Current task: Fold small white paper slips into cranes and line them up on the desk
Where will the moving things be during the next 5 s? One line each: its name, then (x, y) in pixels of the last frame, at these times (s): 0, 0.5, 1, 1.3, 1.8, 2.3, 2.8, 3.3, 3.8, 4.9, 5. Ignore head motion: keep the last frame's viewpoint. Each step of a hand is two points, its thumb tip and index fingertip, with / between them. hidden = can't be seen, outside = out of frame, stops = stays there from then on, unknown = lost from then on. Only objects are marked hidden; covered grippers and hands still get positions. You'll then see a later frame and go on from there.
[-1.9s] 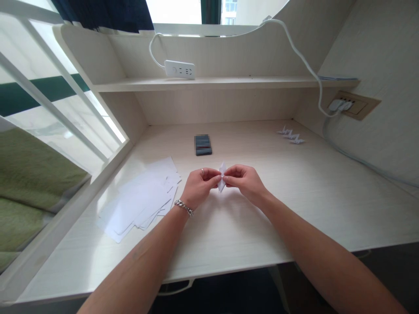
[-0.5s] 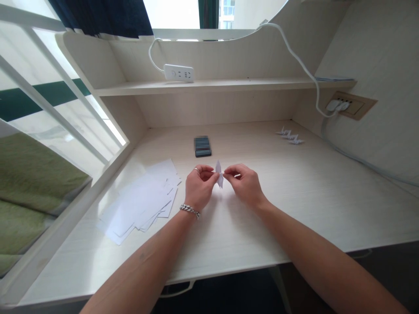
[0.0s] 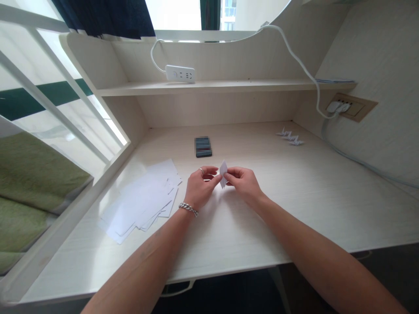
white paper crane: (223, 175) (217, 181) (219, 185) (219, 180) (220, 181) (219, 181) (216, 179) (216, 177) (216, 174) stops
left hand: (223, 177)/(219, 172) (218, 177)/(214, 174) (219, 182)/(217, 179) (217, 178)/(218, 173) (219, 178)/(217, 178) (220, 175)/(216, 174) (219, 179)/(216, 181) (219, 180)/(217, 179) (212, 175)/(215, 171) (217, 173)/(214, 173) (216, 172)/(214, 172)

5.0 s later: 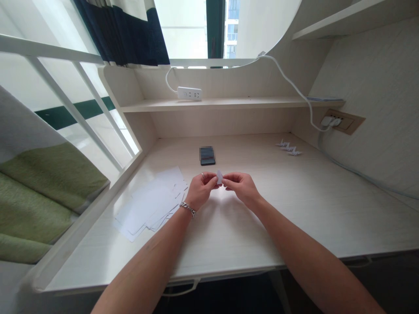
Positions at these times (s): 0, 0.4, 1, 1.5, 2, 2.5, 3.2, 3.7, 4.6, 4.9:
left hand: (221, 178)/(219, 178) (222, 180)/(219, 175) (224, 181)/(223, 180) (226, 182)/(224, 182) (221, 180)/(222, 182) (223, 180)/(222, 183) (223, 183)/(221, 186) stops

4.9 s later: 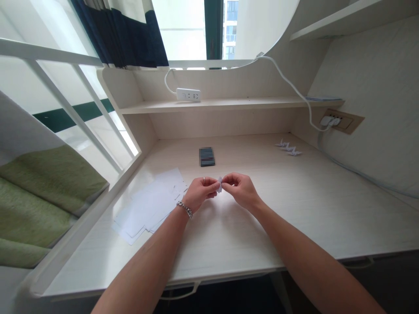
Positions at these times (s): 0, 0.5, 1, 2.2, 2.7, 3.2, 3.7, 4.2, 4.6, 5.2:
left hand: (222, 184)/(220, 187) (223, 185)/(219, 188) (224, 186)/(221, 188) (225, 188)/(220, 192) (223, 185)/(218, 190) (222, 178)/(221, 181) (222, 177)/(219, 178) (223, 179)/(221, 178) (223, 177)/(221, 179) (225, 181)/(218, 177)

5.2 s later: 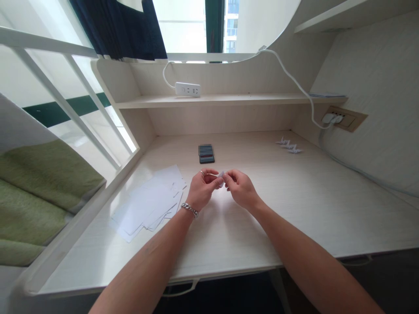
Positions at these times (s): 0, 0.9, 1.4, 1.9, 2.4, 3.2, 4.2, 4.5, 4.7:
white paper crane: (221, 178) (221, 180) (220, 180) (222, 176) (221, 183) (221, 184) (221, 173) (213, 167) (217, 168)
left hand: (224, 179)/(217, 175) (223, 177)/(217, 181) (219, 175)/(218, 180) (218, 177)/(216, 181) (219, 178)/(217, 188) (222, 181)/(218, 189) (217, 171)/(217, 181) (213, 170)/(212, 177) (216, 169)/(213, 177)
right hand: (223, 175)/(223, 181) (221, 176)/(221, 177) (223, 175)/(222, 177) (228, 171)/(229, 169) (221, 182)/(224, 188) (220, 182)/(225, 190) (228, 171)/(226, 179) (233, 167)/(236, 177) (238, 161)/(237, 176)

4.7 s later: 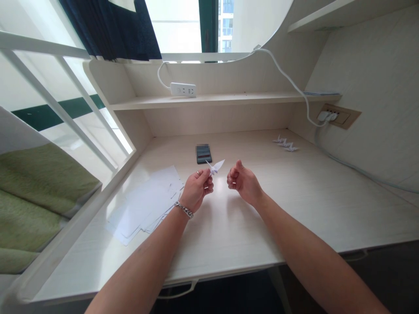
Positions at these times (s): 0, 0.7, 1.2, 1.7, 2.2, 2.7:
white paper crane: (214, 168) (228, 167) (222, 172) (220, 172) (220, 170) (228, 167)
right hand: (235, 161)/(234, 176) (233, 167)/(235, 170) (226, 168)/(230, 175) (227, 168)/(229, 176) (221, 174)/(225, 177) (231, 168)/(233, 172)

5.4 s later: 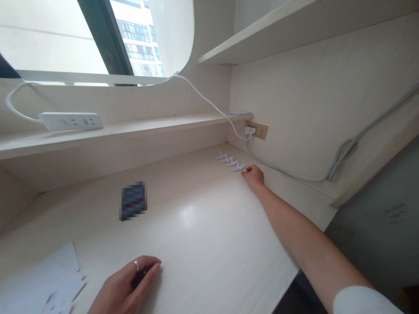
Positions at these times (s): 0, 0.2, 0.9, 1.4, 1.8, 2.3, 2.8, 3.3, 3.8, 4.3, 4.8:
square white paper slip: hidden hidden hidden outside outside outside outside (149, 290) (152, 274) (156, 266) (148, 265)
left hand: (159, 270)/(161, 270) (159, 270)/(162, 272) (127, 306)/(135, 302) outside outside outside outside (143, 264)/(140, 278) (132, 264)/(135, 268) (119, 260)/(120, 267) (131, 263)/(122, 274)
right hand: (243, 172)/(245, 170) (239, 178)/(240, 178) (148, 250)/(153, 256) (148, 260)/(153, 265) (147, 261)/(153, 267) (146, 262)/(152, 267) (146, 261)/(150, 268) (148, 256)/(153, 261) (157, 247)/(162, 249) (161, 242)/(166, 244) (159, 247)/(160, 242)

